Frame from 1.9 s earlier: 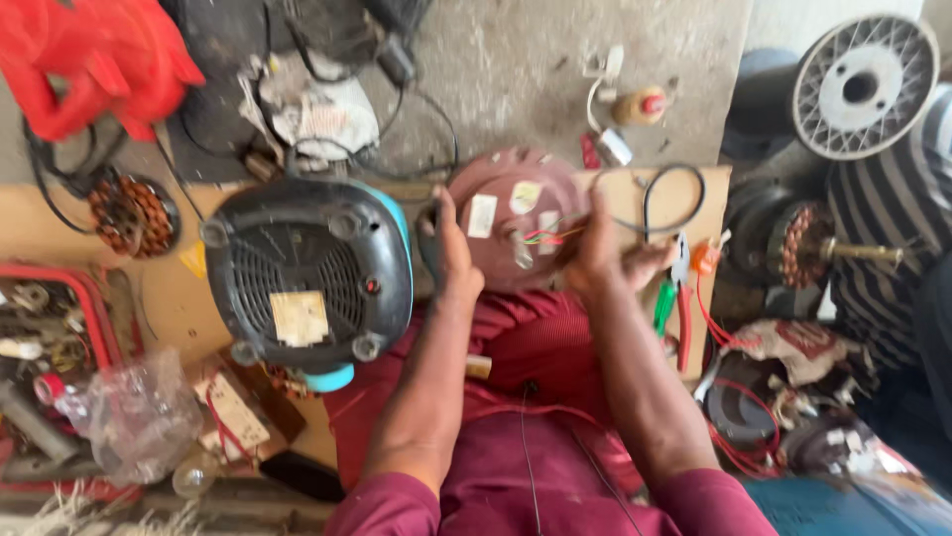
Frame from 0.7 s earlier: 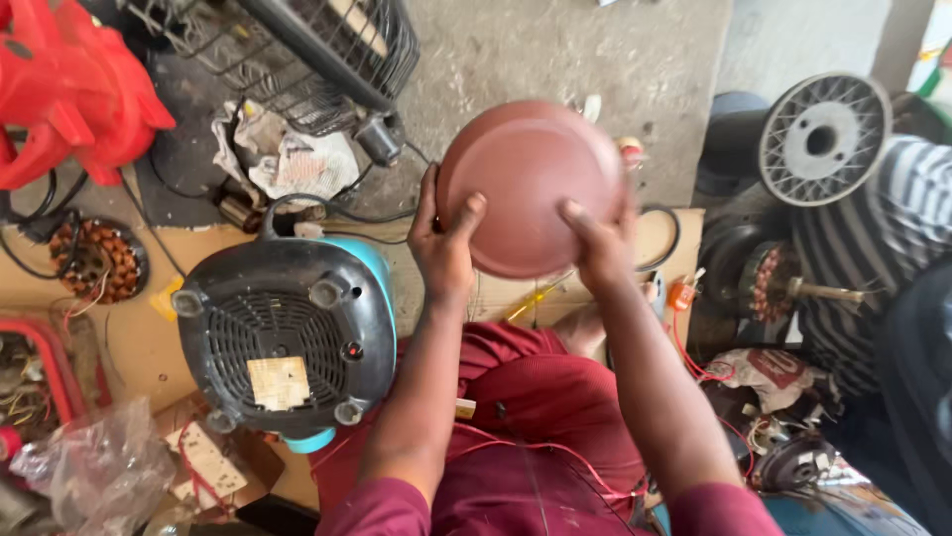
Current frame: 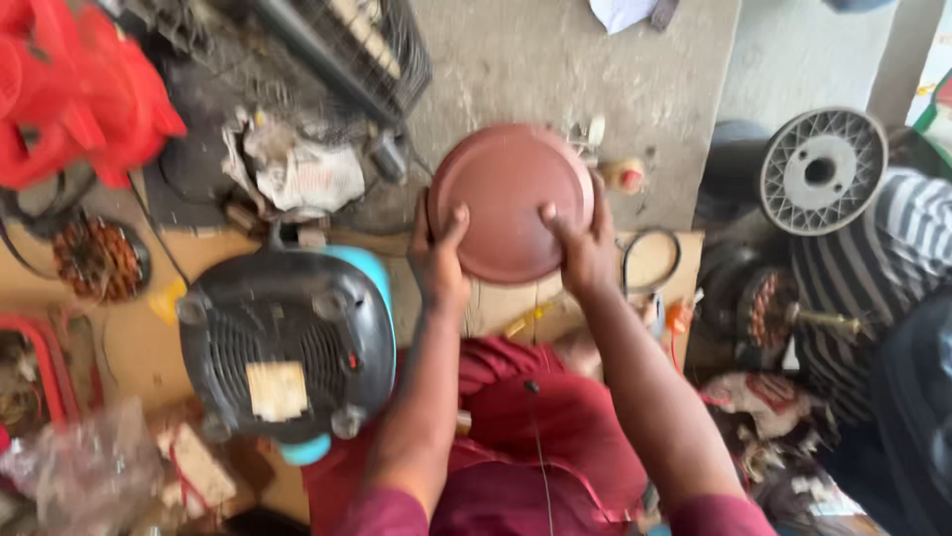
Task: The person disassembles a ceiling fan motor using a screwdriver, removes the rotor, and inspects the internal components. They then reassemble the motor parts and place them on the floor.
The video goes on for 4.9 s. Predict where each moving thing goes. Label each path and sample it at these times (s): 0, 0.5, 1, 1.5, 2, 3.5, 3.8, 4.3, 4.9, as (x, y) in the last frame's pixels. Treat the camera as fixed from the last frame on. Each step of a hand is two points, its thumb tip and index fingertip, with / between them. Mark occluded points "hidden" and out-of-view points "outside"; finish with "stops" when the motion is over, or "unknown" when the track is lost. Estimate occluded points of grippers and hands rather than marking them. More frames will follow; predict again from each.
maroon domed motor cover: (510, 203) (511, 181) (507, 193) (509, 215) (511, 204) (732, 142) (564, 64) (516, 28) (498, 93)
left hand: (460, 197)/(424, 173) (457, 193)/(425, 163) (458, 198)/(432, 170) (465, 213)/(436, 188) (471, 195)/(454, 185) (493, 230)/(477, 201) (494, 230)/(475, 203) (489, 220)/(469, 199) (485, 223)/(471, 206)
right hand: (546, 187)/(591, 144) (556, 199)/(593, 150) (549, 205)/(580, 160) (556, 218)/(586, 187) (555, 195)/(583, 178) (768, 213)/(797, 191) (555, 86)/(554, 63) (503, 92)/(495, 87) (542, 232)/(542, 238)

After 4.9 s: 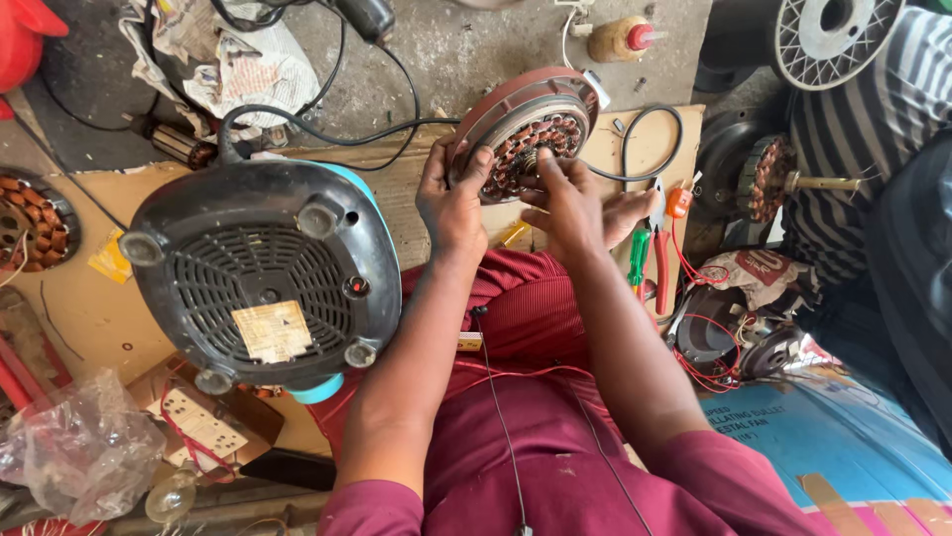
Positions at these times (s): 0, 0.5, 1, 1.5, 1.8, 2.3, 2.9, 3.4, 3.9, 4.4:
left hand: (485, 153)/(466, 136) (484, 152)/(462, 134) (478, 159)/(455, 137) (479, 158)/(460, 132) (469, 150)/(461, 138) (473, 149)/(459, 136) (472, 154)/(462, 140) (471, 154)/(458, 142) (469, 155)/(458, 143) (454, 158)/(443, 140)
right hand: (545, 158)/(543, 165) (650, 105)/(644, 115) outside (613, 129)/(598, 115) (553, 159)/(528, 185) (554, 184)/(557, 198) (526, 172)/(540, 157) (558, 161)/(551, 170) (541, 190)/(536, 192) (596, 124)/(582, 118)

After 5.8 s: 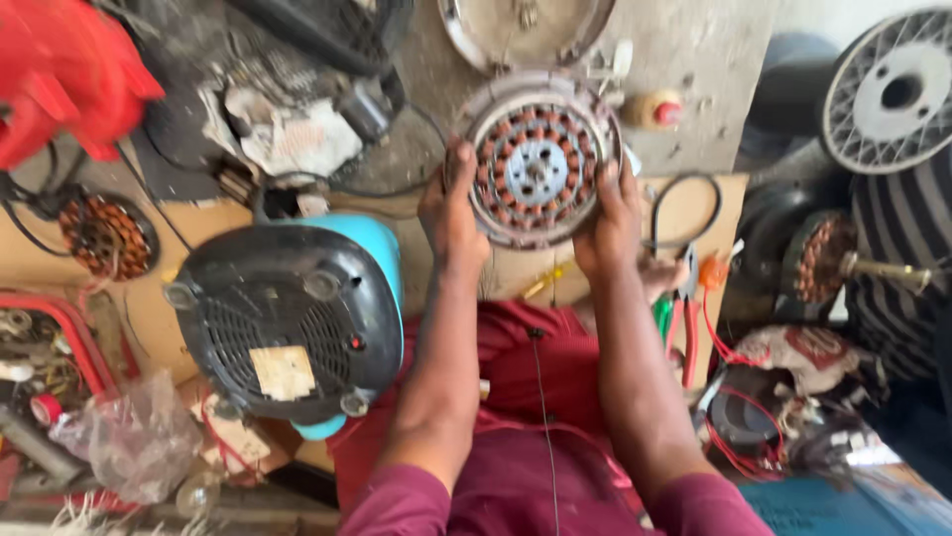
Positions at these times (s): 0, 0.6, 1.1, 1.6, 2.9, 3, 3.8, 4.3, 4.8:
maroon motor housing with rotor ring: (534, 159) (532, 132) (523, 143) (522, 152) (529, 154) (526, 184) (539, 152) (531, 146) (505, 244)
copper-wound stator with shaft and coloured wires: (534, 167) (527, 164) (523, 158) (520, 170) (531, 173) (526, 197) (542, 179) (531, 163) (482, 276)
left hand: (464, 158)/(463, 142) (440, 160)/(439, 140) (442, 157)/(438, 134) (440, 154)/(444, 136) (448, 172)/(446, 152) (454, 166)/(453, 157) (449, 173)/(449, 154) (516, 133)/(464, 116) (421, 249)/(480, 210)
right hand: (608, 175)/(617, 143) (618, 171)/(630, 128) (606, 162)/(609, 132) (598, 163)/(600, 135) (612, 177)/(611, 154) (600, 178)/(596, 153) (626, 173)/(614, 165) (590, 172)/(595, 134) (526, 317)/(532, 270)

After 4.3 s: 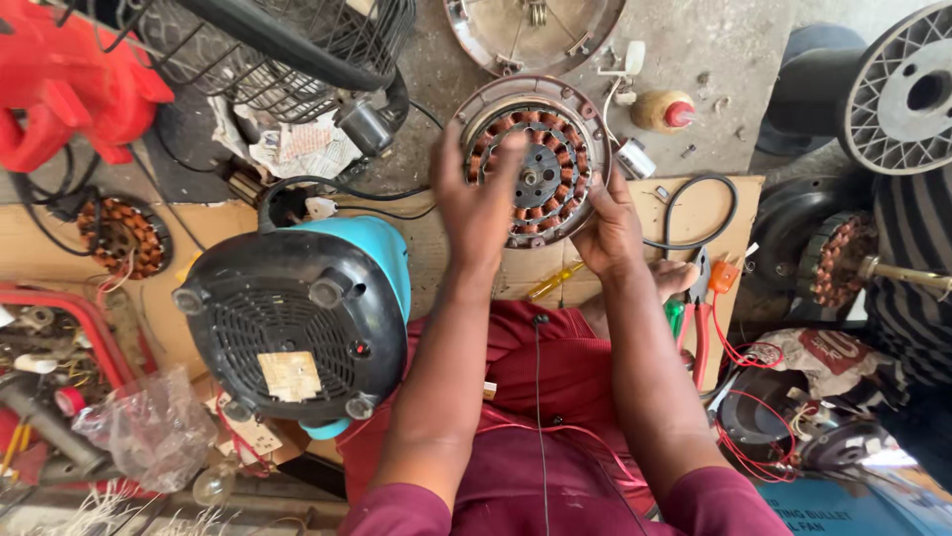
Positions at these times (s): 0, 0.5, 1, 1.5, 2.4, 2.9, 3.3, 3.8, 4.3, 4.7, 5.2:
maroon motor housing with rotor ring: (533, 159) (505, 251) (508, 270) hidden hidden hidden hidden hidden hidden hidden hidden
copper-wound stator with shaft and coloured wires: (531, 174) (484, 283) (481, 301) hidden hidden hidden hidden hidden hidden hidden hidden
left hand: (515, 145)/(467, 130) (425, 255)/(483, 219) (439, 256)/(495, 231) unknown
right hand: (589, 184)/(595, 148) (524, 322)/(529, 276) (535, 295)/(565, 253) (541, 344)/(542, 287) (543, 262)/(545, 253) (537, 218)/(543, 198) (521, 309)/(525, 297) (523, 295)/(527, 279) (520, 297)/(525, 287) (537, 290)/(541, 279) (539, 281)/(540, 270)

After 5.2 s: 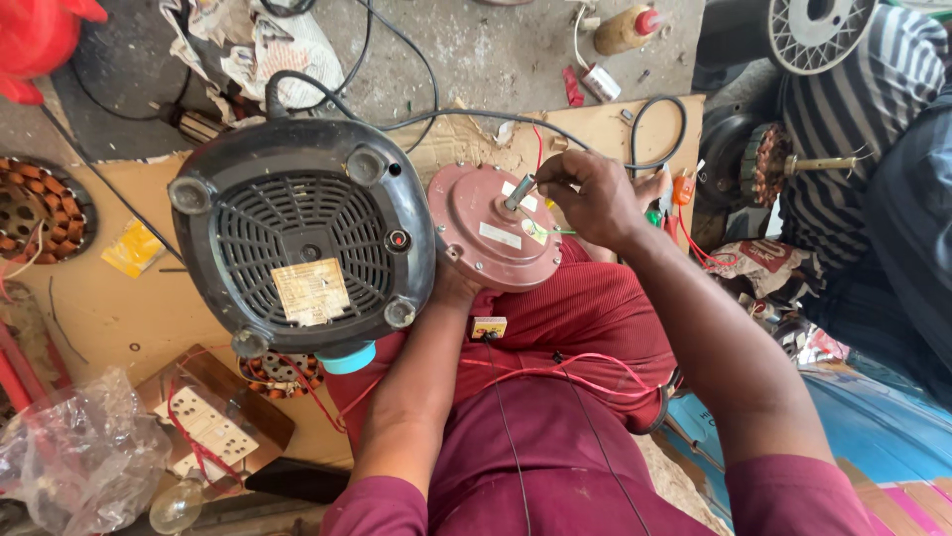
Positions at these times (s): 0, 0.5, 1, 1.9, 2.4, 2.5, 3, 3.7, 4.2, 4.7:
maroon motor housing with rotor ring: hidden hidden hidden hidden hidden hidden (516, 161) (483, 205) (466, 174) (474, 163)
copper-wound stator with shaft and coloured wires: hidden hidden hidden hidden hidden hidden (495, 190) (454, 254) (465, 235) (476, 226)
right hand: (545, 191)/(545, 180) (544, 163)/(546, 160) (548, 211)/(544, 197) (541, 178)/(556, 165) (561, 145)/(569, 140) (587, 178)/(587, 173) (539, 201)/(561, 147) (502, 244)/(503, 197) (479, 217)/(478, 163) (488, 200)/(487, 151)

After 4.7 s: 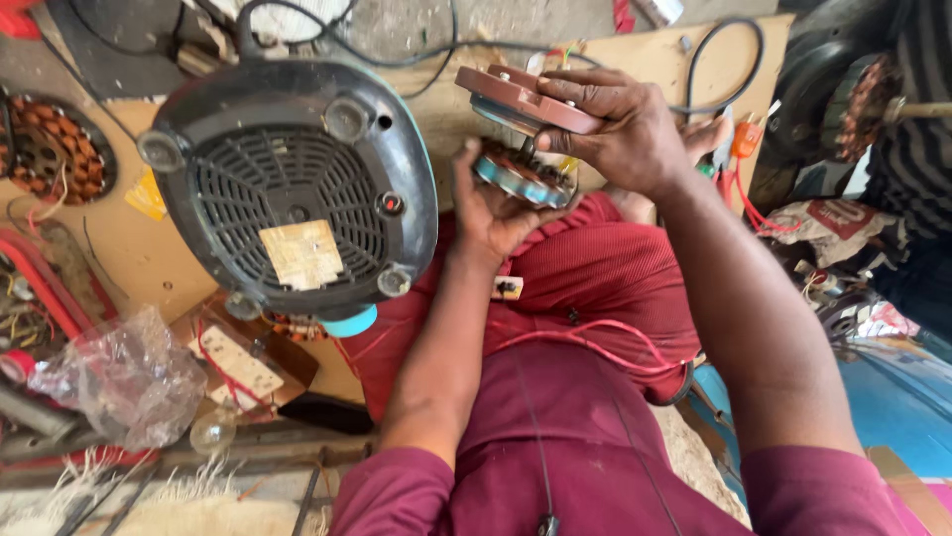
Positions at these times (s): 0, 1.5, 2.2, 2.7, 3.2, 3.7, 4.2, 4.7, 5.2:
maroon motor housing with rotor ring: (525, 101) (522, 91) (539, 87) (550, 112) stops
copper-wound stator with shaft and coloured wires: (524, 174) (309, 309) (296, 297) (326, 289) (327, 288) (286, 277) (302, 278) (273, 274) (222, 306)
left hand: (469, 145)/(519, 136) (139, 339)/(265, 240) (194, 347)/(253, 251) (305, 352)/(291, 258) (308, 309)/(270, 226) (240, 306)/(270, 275) (212, 320)/(237, 203) (123, 320)/(191, 214) (67, 322)/(149, 247)
right hand: (539, 146)/(542, 86) (606, 100)/(603, 80) (595, 129)/(612, 91) (336, 233)/(360, 207) (453, 174)/(432, 142) (617, 141)/(613, 115) (494, 184)/(539, 103) (502, 153)/(550, 105) (550, 64)/(538, 66)

